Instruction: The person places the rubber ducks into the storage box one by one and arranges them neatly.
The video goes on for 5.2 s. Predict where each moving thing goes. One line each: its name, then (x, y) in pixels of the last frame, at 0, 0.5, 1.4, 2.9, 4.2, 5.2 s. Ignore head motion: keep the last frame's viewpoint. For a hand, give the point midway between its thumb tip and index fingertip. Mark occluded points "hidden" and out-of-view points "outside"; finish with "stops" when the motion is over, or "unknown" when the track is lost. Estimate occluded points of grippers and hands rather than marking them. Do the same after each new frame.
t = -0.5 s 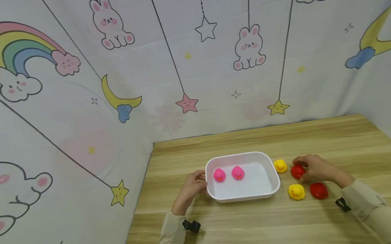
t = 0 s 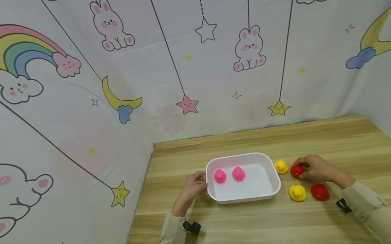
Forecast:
red rubber duck: (298, 171) (298, 169) (291, 162) (267, 159) (254, 169) (256, 171)
right hand: (290, 172) (291, 169) (284, 161) (261, 158) (248, 169) (249, 169)

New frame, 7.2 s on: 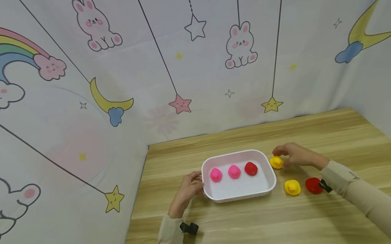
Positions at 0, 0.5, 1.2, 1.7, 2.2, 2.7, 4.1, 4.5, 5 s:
yellow rubber duck: (276, 162) (276, 161) (277, 154) (269, 151) (258, 152) (247, 157) (218, 181) (219, 186) (218, 191)
right hand: (271, 159) (269, 160) (269, 153) (262, 150) (251, 151) (240, 156) (212, 181) (212, 186) (212, 189)

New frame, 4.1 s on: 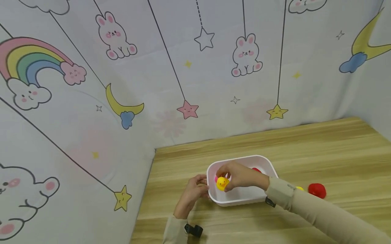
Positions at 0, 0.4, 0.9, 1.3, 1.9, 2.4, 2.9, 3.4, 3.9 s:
yellow rubber duck: (223, 184) (223, 189) (223, 194) stops
right hand: (217, 183) (217, 189) (216, 192) (216, 192) (215, 192) (218, 191) (223, 184) (232, 176) (245, 169)

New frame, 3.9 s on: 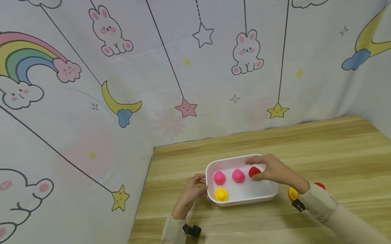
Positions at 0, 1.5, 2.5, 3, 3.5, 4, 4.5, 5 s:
yellow rubber duck: (294, 194) (294, 194) (296, 195) (294, 193) (293, 183) (287, 177) (279, 172) (267, 170)
right hand: (244, 170) (287, 188) (288, 193) (287, 190) (287, 178) (283, 175) (274, 170) (262, 168)

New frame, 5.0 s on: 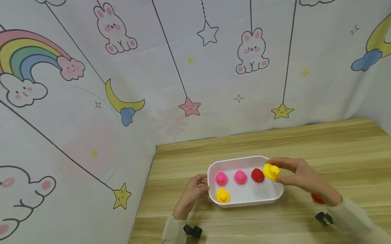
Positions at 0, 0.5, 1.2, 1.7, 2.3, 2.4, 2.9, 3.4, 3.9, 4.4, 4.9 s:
yellow rubber duck: (271, 171) (256, 175) (242, 186) (242, 191) stops
right hand: (265, 169) (251, 174) (238, 185) (239, 189) (239, 187) (240, 185) (249, 181) (268, 176) (286, 180) (306, 180) (313, 188)

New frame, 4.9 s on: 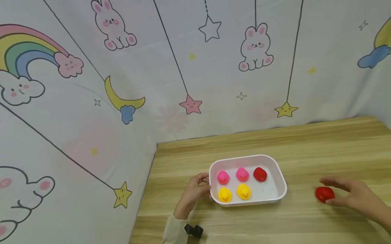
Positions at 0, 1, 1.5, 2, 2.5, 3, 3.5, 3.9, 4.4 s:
red rubber duck: (324, 195) (324, 197) (322, 195) (316, 188) (308, 183) (298, 180) (287, 179) (272, 181) (262, 186)
right hand: (316, 189) (315, 194) (312, 193) (309, 184) (301, 180) (292, 178) (279, 178) (264, 179) (257, 185)

